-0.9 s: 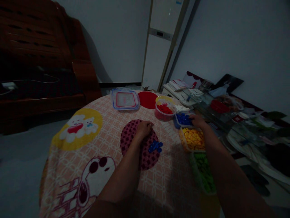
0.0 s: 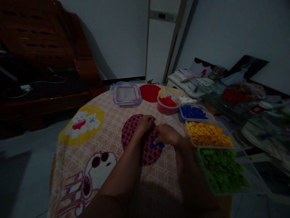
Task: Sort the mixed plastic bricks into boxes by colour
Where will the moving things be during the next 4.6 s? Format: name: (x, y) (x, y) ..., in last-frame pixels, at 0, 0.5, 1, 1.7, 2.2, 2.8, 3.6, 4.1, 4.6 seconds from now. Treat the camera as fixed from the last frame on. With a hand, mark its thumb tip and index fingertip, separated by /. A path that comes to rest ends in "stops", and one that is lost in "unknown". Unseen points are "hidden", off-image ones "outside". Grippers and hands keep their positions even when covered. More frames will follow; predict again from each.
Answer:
small pile of blue bricks: (157, 144) (157, 144) (157, 144) (157, 144) (160, 143) (159, 135) (158, 125) stops
left hand: (151, 120)/(156, 119) (152, 120)/(156, 120) (152, 120)/(156, 119) (154, 121)/(157, 121) (168, 150)/(168, 131) (167, 122)/(166, 123) (152, 119)/(154, 118) (155, 121)/(156, 122) (154, 124)/(155, 126)
right hand: (155, 143)/(157, 138) (162, 129)/(160, 130) (175, 115)/(174, 114) (170, 117)/(168, 120) (170, 117)/(169, 120) (172, 117)/(170, 119) (162, 122)/(161, 123) (177, 113)/(177, 111) (162, 120)/(162, 122)

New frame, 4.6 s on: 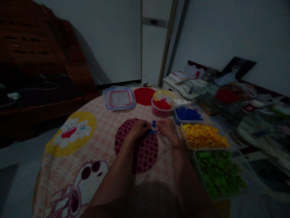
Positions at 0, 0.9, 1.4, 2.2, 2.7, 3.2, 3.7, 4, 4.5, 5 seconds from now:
small blue brick: hidden hidden (153, 132) (151, 130) (156, 124) hidden hidden hidden hidden hidden
right hand: (157, 124)/(157, 126) (156, 124)/(154, 123) (158, 123)/(158, 121) (154, 132)/(153, 131) (158, 125)/(158, 128) (176, 115)/(178, 110) (156, 124)/(153, 117) (156, 125)/(153, 117) (155, 126)/(154, 124) (178, 115)/(181, 110)

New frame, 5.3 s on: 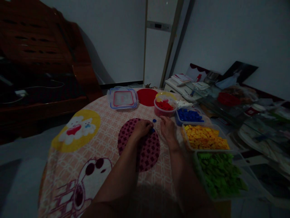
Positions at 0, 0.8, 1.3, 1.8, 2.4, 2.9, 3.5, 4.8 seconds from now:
left hand: (151, 125)/(152, 128) (150, 125)/(152, 127) (150, 125)/(153, 127) (146, 121)/(150, 120) (147, 122)/(151, 121) (139, 117)/(140, 114) (132, 104)/(126, 101) (138, 102)/(132, 96)
right hand: (162, 121)/(159, 117) (158, 123)/(153, 121) (182, 114)/(190, 108) (153, 129)/(150, 127) (163, 120)/(164, 118) (161, 120)/(158, 121) (154, 126)/(150, 126) (154, 127)/(150, 127)

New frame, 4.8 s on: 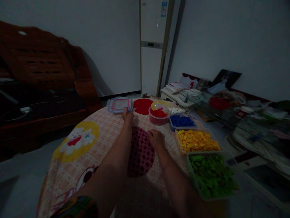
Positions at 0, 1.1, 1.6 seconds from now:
stack of clear plastic lids: (120, 105) (119, 128) (122, 129)
left hand: (134, 112)/(129, 106) (135, 143)/(131, 132) (124, 134)/(127, 130)
right hand: (149, 133)/(146, 134) (154, 145)/(150, 143) (158, 178)/(152, 173)

